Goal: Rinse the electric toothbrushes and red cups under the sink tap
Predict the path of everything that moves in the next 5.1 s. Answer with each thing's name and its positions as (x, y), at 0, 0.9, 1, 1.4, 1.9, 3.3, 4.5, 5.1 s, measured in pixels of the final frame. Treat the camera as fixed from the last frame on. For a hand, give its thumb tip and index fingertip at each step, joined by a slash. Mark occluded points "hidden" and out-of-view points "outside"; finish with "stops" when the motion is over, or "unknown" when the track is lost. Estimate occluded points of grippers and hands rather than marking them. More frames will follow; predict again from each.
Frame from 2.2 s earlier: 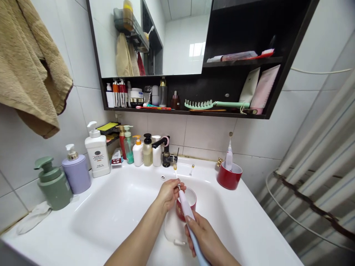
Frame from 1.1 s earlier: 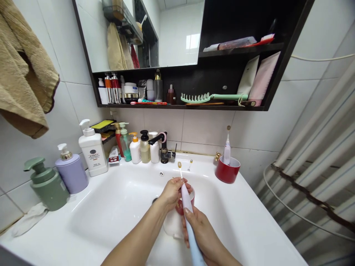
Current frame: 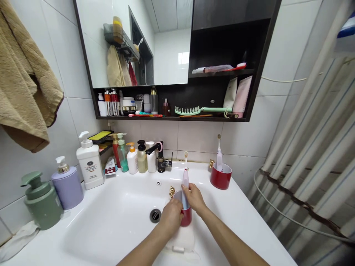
plain pink-blue electric toothbrush: (185, 188) (204, 162) (204, 161) (201, 158) stops
cartoon-printed electric toothbrush: (219, 160) (219, 160) (219, 160) (219, 160) (219, 160) (213, 199) (183, 217) (179, 218)
red cup with gold ornament: (184, 211) (202, 175) (201, 174) (201, 172) stops
red cup with gold ornament: (221, 176) (221, 176) (221, 176) (221, 176) (221, 176) (204, 217) (192, 209) (192, 209)
white toothbrush head: (186, 159) (205, 139) (205, 139) (201, 138) stops
white toothbrush head: (219, 140) (219, 140) (219, 140) (219, 140) (219, 140) (221, 169) (170, 171) (165, 177)
left hand: (181, 216)/(186, 216) (201, 173)/(204, 173) (199, 172)/(203, 171) (201, 165)/(198, 153) (189, 158)/(201, 173) (187, 200)/(183, 193) (174, 183)/(176, 184) (171, 185)/(171, 188)
right hand: (184, 184)/(183, 189) (207, 170)/(207, 163) (206, 171)/(206, 164) (211, 168)/(215, 155) (225, 165)/(215, 178) (207, 219)/(206, 218) (181, 214)/(177, 218) (175, 216)/(176, 225)

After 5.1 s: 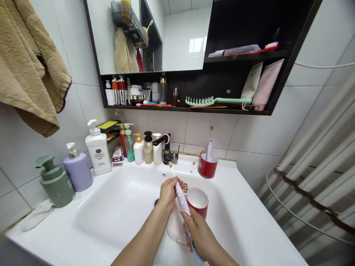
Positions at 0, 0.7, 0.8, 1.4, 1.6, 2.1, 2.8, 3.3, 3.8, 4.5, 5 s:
cartoon-printed electric toothbrush: (185, 211) (187, 219) (195, 211) (208, 198) (217, 200) (208, 203) (191, 217) (194, 217) (195, 217) (201, 182) (222, 181)
red cup with gold ornament: (197, 203) (197, 203) (197, 203) (197, 203) (197, 203) (197, 203) (197, 203) (197, 203) (197, 203) (200, 212) (223, 206)
white toothbrush head: (172, 169) (169, 173) (174, 162) hidden hidden hidden (182, 164) stops
white toothbrush head: (193, 166) (193, 166) (193, 166) (193, 166) (193, 166) (188, 160) (178, 168) (181, 167) (182, 165) (201, 146) (229, 152)
left hand: (178, 177)/(178, 180) (174, 173)/(176, 176) (177, 171)/(178, 174) (192, 167)/(189, 166) (192, 169)/(191, 168) (189, 169)/(189, 169) (182, 173)/(181, 177) (186, 175)/(189, 180) (188, 175)/(189, 179) (195, 210)/(199, 204) (219, 206)/(223, 204)
right hand: (182, 209)/(182, 216) (186, 213)/(188, 224) (192, 209)/(192, 219) (206, 196)/(201, 203) (217, 191)/(211, 198) (206, 198)/(200, 205) (189, 210)/(185, 217) (192, 206)/(188, 213) (195, 204)/(186, 209) (200, 179)/(199, 175) (221, 181)/(217, 182)

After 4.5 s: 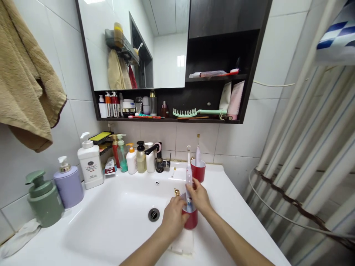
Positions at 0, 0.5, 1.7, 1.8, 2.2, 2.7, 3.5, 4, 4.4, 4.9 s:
plain pink-blue electric toothbrush: (198, 158) (198, 158) (185, 183) (179, 186) (180, 193) (178, 193) (170, 184) (168, 189) (178, 197) (172, 203)
cartoon-printed electric toothbrush: (189, 186) (208, 183) (220, 163) stops
red cup with gold ornament: (198, 171) (198, 171) (187, 199) (184, 206) (184, 214) (181, 212) (178, 218) (183, 210) (187, 204) (187, 204)
red cup with gold ornament: (190, 215) (210, 207) (219, 178) stops
white toothbrush head: (199, 139) (199, 139) (185, 156) (177, 161) (180, 165) (173, 161) (149, 156) (149, 152) (158, 159) (158, 168)
white toothbrush head: (189, 152) (212, 156) (225, 143) stops
left hand: (185, 214)/(189, 207) (206, 207)/(209, 205) (188, 201)/(187, 199) (184, 209)/(185, 206) (180, 201)/(181, 195) (178, 180)/(177, 176) (162, 169)/(158, 168) (162, 169)/(159, 169) (168, 172)/(167, 175) (161, 174)/(163, 175)
right hand: (188, 183)/(187, 180) (207, 183)/(204, 185) (204, 176)/(205, 171) (193, 187)/(194, 182) (188, 201)/(185, 193) (185, 200)/(185, 190) (177, 207)/(175, 189) unknown

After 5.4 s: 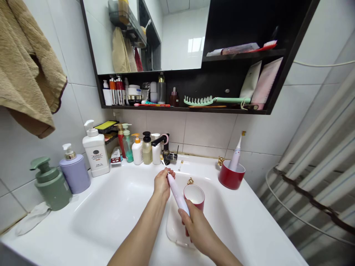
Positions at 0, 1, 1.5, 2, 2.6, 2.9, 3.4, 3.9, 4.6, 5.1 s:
plain pink-blue electric toothbrush: (179, 198) (190, 189) (190, 191) (186, 193) (173, 203) (174, 204) (176, 206) (177, 203) stops
white toothbrush head: (163, 162) (180, 164) (187, 165) stops
white toothbrush head: (181, 164) hidden hidden (173, 163) (157, 164) (157, 164) (162, 162) (163, 163) (168, 160) (167, 161)
right hand: (181, 208)/(179, 210) (192, 196)/(187, 193) (192, 197)/(187, 196) (188, 201)/(183, 200) (175, 212)/(174, 209) (174, 212)/(173, 210) (175, 211)/(173, 208) (176, 210)/(174, 204) (176, 208)/(174, 203) (177, 208)/(177, 199)

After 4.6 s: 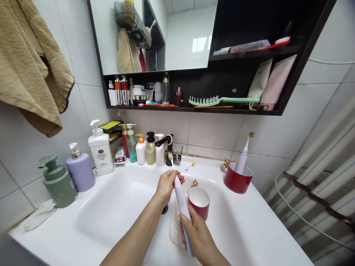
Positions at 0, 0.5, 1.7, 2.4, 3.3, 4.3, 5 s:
plain pink-blue electric toothbrush: (184, 208) (184, 205) (187, 212) (197, 199) (204, 179) (213, 153) (209, 152)
red cup with gold ornament: (199, 202) (199, 202) (199, 202) (199, 202) (201, 198) (212, 163) (211, 168)
white toothbrush head: (172, 161) (171, 161) (180, 163) (203, 149) (206, 151) (210, 131) (205, 132)
left hand: (178, 171)/(179, 174) (178, 170)/(179, 173) (185, 175)/(186, 180) (188, 179)/(190, 178) (203, 199)/(205, 200) (220, 170)/(219, 164) (235, 166)/(214, 141)
right hand: (180, 211)/(178, 205) (182, 211)/(182, 201) (183, 207)/(183, 215) (196, 190)/(191, 192) (207, 179)/(206, 178) (223, 173)/(226, 165) (239, 161)/(240, 143)

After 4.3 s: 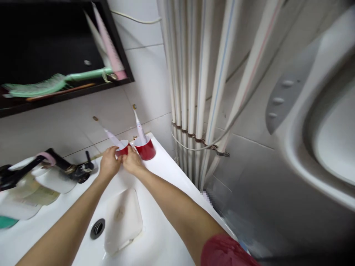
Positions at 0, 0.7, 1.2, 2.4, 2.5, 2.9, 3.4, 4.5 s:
cartoon-printed electric toothbrush: (141, 134) (141, 134) (141, 134) (100, 194) (100, 200) (118, 205) (112, 210) (109, 216)
red cup with gold ornament: (145, 149) (145, 149) (145, 149) (125, 207) (126, 202) stops
white toothbrush head: (135, 112) (135, 112) (135, 112) (29, 183) (27, 181) (70, 175) (61, 192) (100, 167)
left hand: (121, 156)/(121, 150) outside (44, 186)/(75, 205) (32, 207)/(36, 197) (20, 212)/(29, 201) (54, 206)/(66, 197) (52, 205)/(61, 203) (99, 172)/(100, 172)
right hand: (124, 157)/(127, 146) (17, 177)/(35, 143) unknown

